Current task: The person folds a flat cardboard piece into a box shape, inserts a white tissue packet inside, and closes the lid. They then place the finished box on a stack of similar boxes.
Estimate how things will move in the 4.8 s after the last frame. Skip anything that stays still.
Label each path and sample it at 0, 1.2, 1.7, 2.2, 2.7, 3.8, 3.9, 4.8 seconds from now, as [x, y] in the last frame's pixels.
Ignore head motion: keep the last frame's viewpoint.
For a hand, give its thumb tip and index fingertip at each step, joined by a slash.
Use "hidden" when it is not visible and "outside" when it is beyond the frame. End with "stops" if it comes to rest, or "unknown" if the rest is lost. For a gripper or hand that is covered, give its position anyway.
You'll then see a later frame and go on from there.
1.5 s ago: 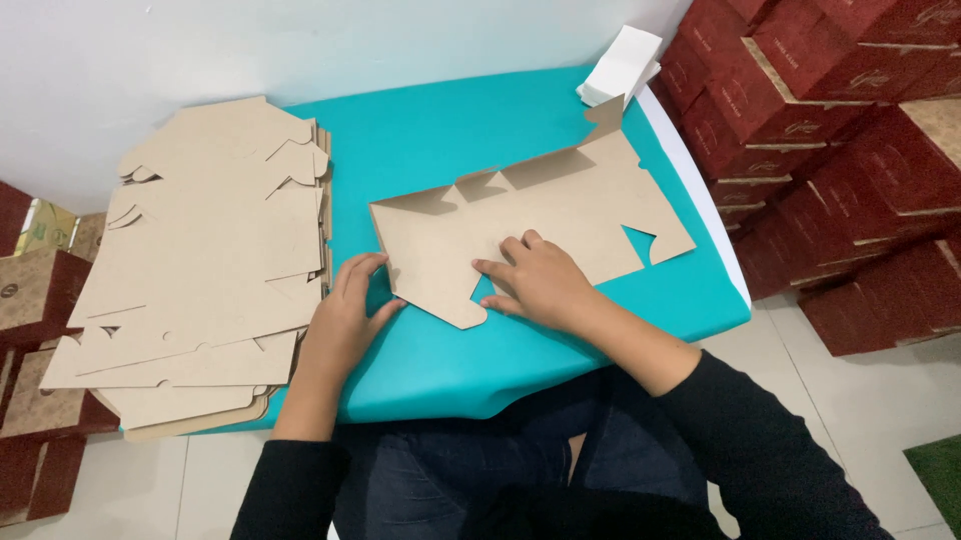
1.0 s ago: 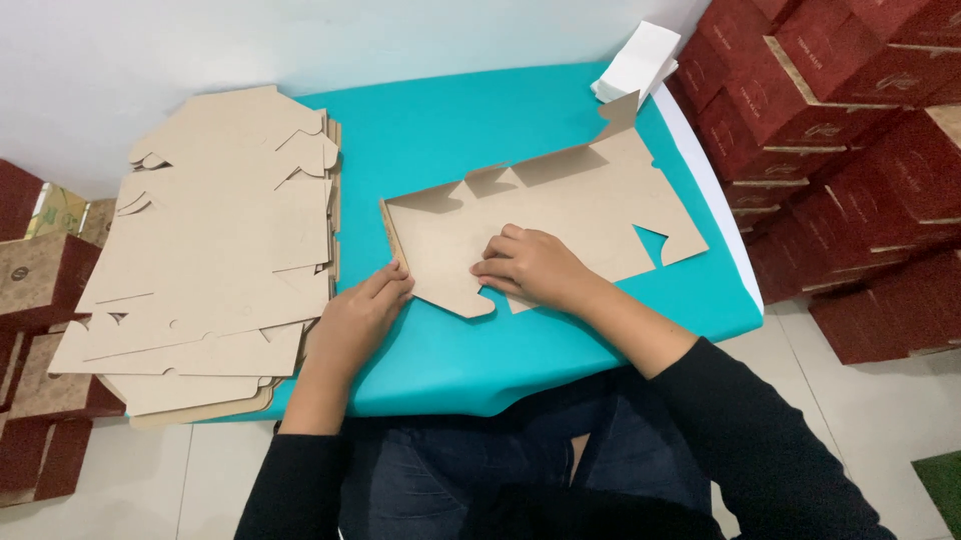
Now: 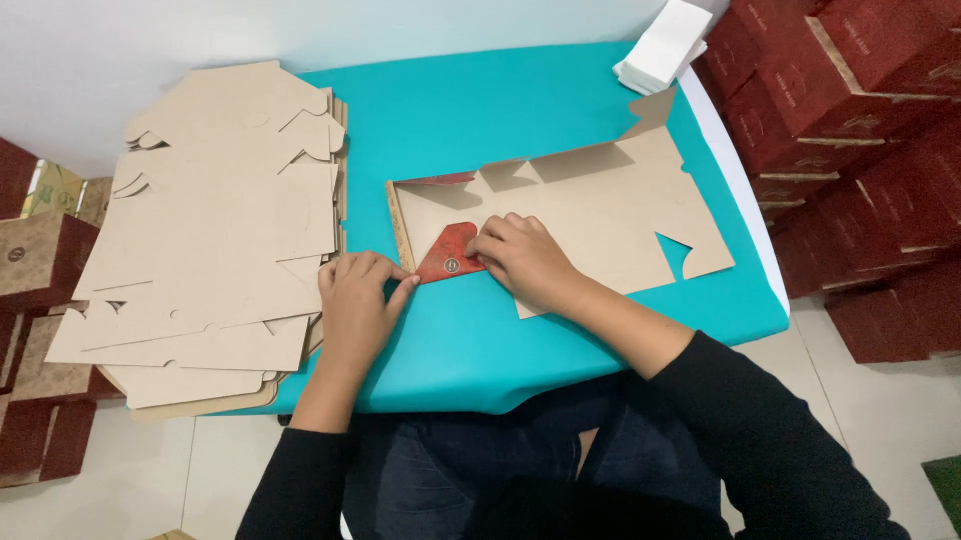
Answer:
left hand: [415, 280]/[405, 282] [470, 272]/[467, 257] [474, 285]/[483, 279] [493, 299]/[505, 275] [497, 295]/[501, 278] [546, 273]/[539, 248] [548, 270]/[539, 249] [538, 262]/[531, 254]
right hand: [483, 260]/[476, 253] [563, 268]/[536, 244] [547, 285]/[544, 275] [543, 264]/[556, 263] [534, 274]/[523, 276] [599, 253]/[579, 242] [623, 244]/[606, 230] [662, 270]/[641, 243]

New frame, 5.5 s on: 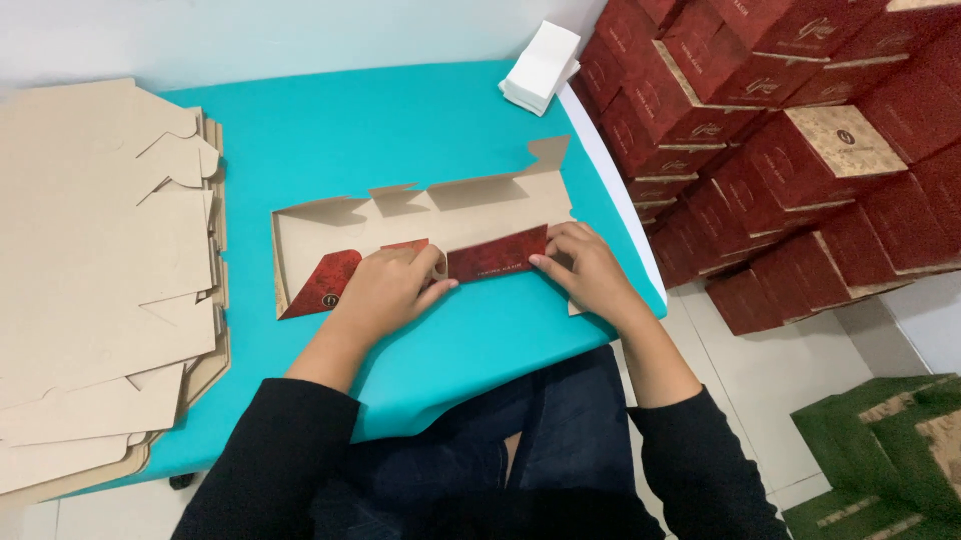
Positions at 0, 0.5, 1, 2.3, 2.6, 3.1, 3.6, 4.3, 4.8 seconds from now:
red and tan folding cardboard box: [435, 229] [433, 228] [436, 229] [440, 226] [438, 223] [438, 223] [421, 229] stops
left hand: [450, 283]/[438, 269] [449, 281]/[442, 259] [451, 279]/[449, 264] [518, 293]/[518, 264] [539, 297]/[539, 260] [539, 297]/[540, 261] [509, 226]/[513, 191] [492, 252]/[489, 242] [495, 253]/[490, 247]
right hand: [534, 260]/[546, 262] [520, 263]/[509, 252] [503, 283]/[495, 276] [576, 242]/[589, 236] [570, 243]/[587, 214] [555, 246]/[592, 196] [582, 239]/[584, 226] [543, 243]/[541, 228] [546, 242]/[540, 228]

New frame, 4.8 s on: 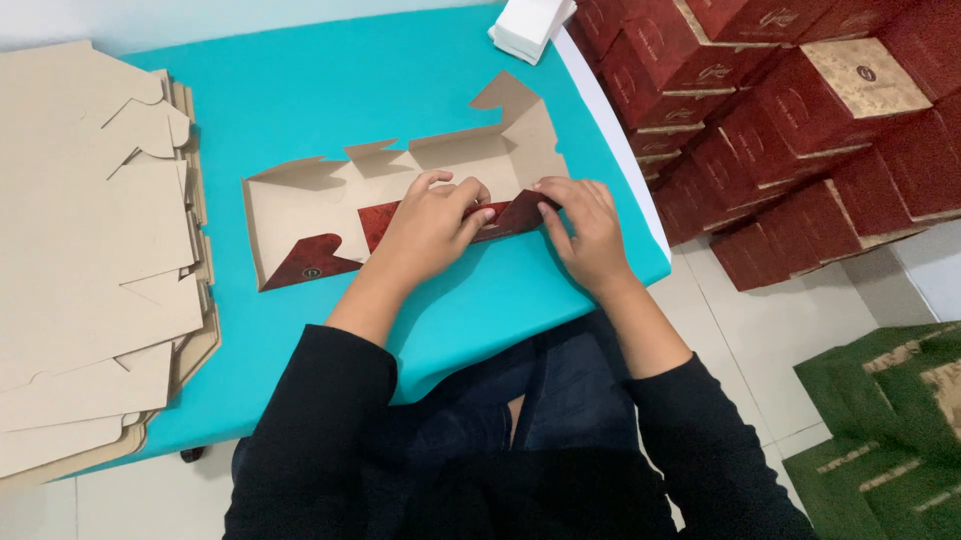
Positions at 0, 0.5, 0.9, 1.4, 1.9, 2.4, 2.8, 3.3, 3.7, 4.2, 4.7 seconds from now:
red and tan folding cardboard box: [402, 186] [403, 184] [407, 182] [405, 182] [416, 186] [420, 178] [445, 159] [446, 161] [445, 158] [446, 153] [454, 143]
left hand: [487, 216]/[481, 209] [486, 216]/[483, 210] [491, 215]/[486, 210] [489, 210]/[487, 212] [392, 220]/[380, 182] [425, 227]/[420, 231] [470, 214]/[465, 217] [464, 201]/[465, 196] [476, 202]/[482, 191] [473, 198]/[485, 195] [485, 189]/[497, 188]
right hand: [541, 202]/[534, 187] [536, 210]/[531, 197] [531, 211]/[526, 199] [525, 203]/[510, 197] [515, 210]/[506, 195] [515, 208]/[508, 191] [520, 207]/[510, 190] [524, 208]/[509, 197] [523, 209]/[510, 201] [521, 209]/[507, 203] [514, 198]/[504, 196]

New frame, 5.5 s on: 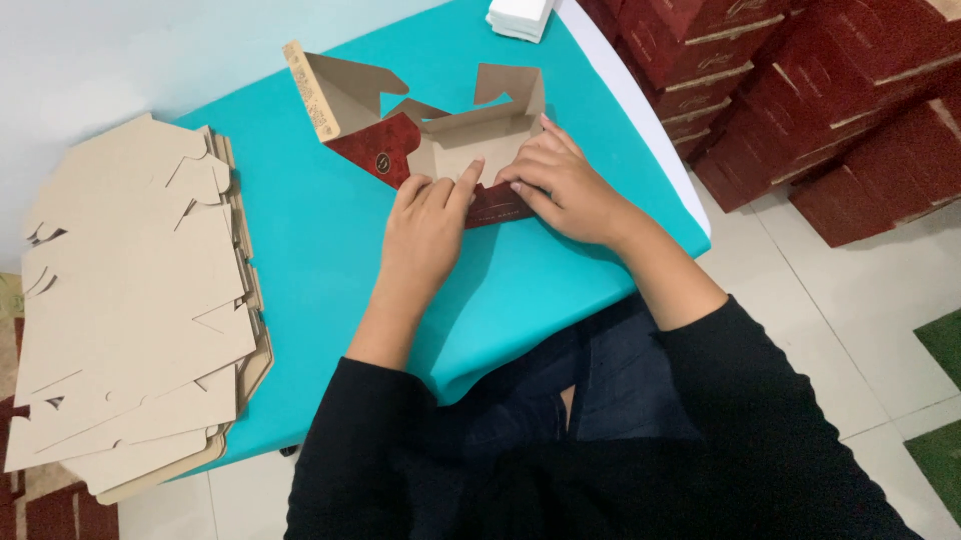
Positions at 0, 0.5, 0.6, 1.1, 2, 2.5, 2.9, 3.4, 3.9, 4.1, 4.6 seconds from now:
red and tan folding cardboard box: [441, 144] [451, 138] [453, 137] [429, 144] [381, 133] [369, 95] [376, 104] [376, 98] [372, 101] [375, 103] [394, 102]
left hand: [473, 191]/[476, 164] [477, 192]/[488, 172] [481, 192]/[488, 175] [469, 218]/[471, 186] [425, 215]/[427, 204] [390, 193]/[373, 148] [404, 194]/[395, 170] [395, 193]/[390, 174] [398, 193]/[392, 175] stops
right hand: [510, 182]/[500, 184] [511, 186]/[502, 183] [512, 186]/[504, 182] [556, 146]/[546, 115] [456, 214]/[454, 206] [399, 196]/[377, 187] [421, 167]/[403, 139] [421, 164]/[408, 149] [417, 167]/[401, 153] [418, 164]/[406, 151] [426, 161]/[415, 154]

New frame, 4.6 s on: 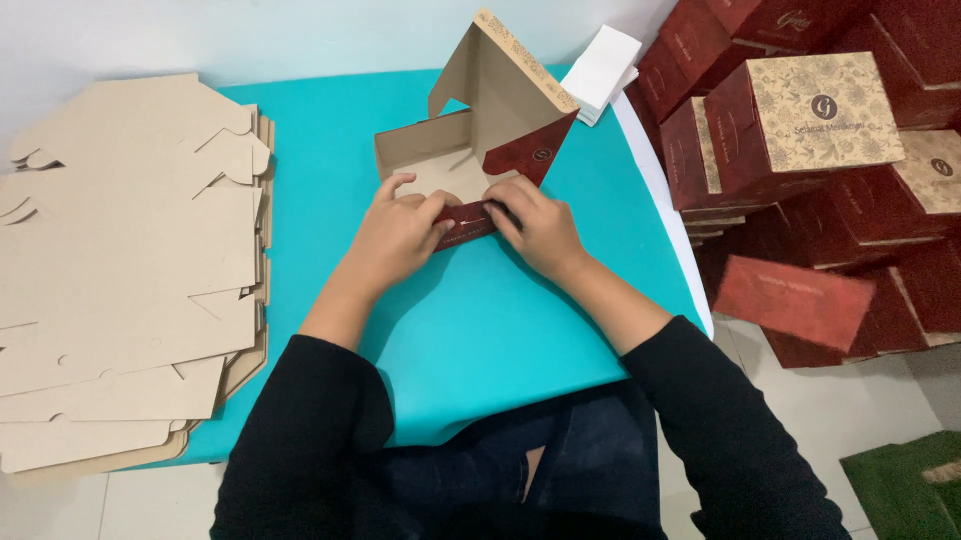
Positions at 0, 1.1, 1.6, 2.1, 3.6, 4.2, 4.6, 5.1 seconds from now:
red and tan folding cardboard box: [473, 143] [466, 143] [467, 145] [464, 145] [469, 144] [467, 140] [456, 202] [443, 192]
left hand: [452, 224]/[451, 207] [450, 232]/[444, 211] [436, 221]/[429, 209] [443, 221]/[438, 212] [450, 214]/[447, 207] [473, 222]/[466, 216] [390, 186]/[352, 124] [382, 171]/[392, 147]
right hand: [489, 204]/[482, 195] [489, 217]/[458, 202] [489, 217]/[456, 199] [489, 213]/[460, 198] [491, 211]/[481, 208] [492, 210]/[481, 208] [510, 208]/[507, 220] [525, 182]/[512, 169]

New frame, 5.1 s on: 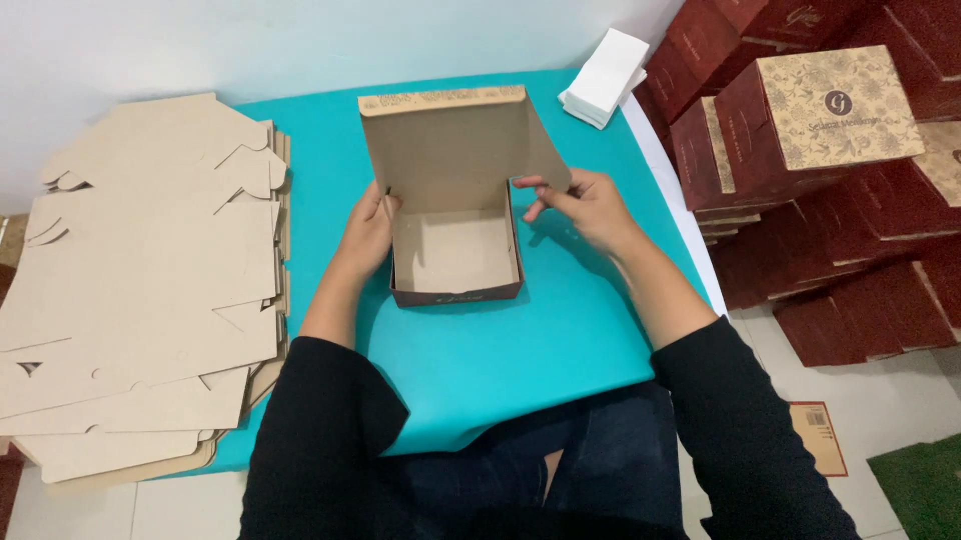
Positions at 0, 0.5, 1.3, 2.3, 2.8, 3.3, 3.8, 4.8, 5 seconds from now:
red and tan folding cardboard box: [455, 202] [453, 198] [460, 201] [444, 179] [461, 194] [464, 192] [464, 199] [456, 201] [455, 211]
white tissue: hidden [605, 60] [572, 45] [454, 198] [443, 252] [444, 255] [426, 257] [451, 254] [451, 254]
stack of white tissues: [605, 78] [596, 76] [561, 65] [547, 93] stops
left hand: [394, 185]/[403, 161] [396, 192]/[414, 178] [403, 201]/[419, 177] [403, 193]/[423, 182] [398, 195]/[418, 167] [397, 194]/[416, 167] [399, 193]/[418, 168] [393, 179]/[390, 137] [391, 183]/[387, 141]
right hand: [536, 191]/[523, 179] [615, 100]/[609, 60] [580, 65]/[585, 66] [528, 81]/[515, 64] [474, 252]/[484, 242] [477, 243]/[476, 241] [454, 292]/[455, 285] [540, 163]/[537, 135] [520, 187]/[523, 146]

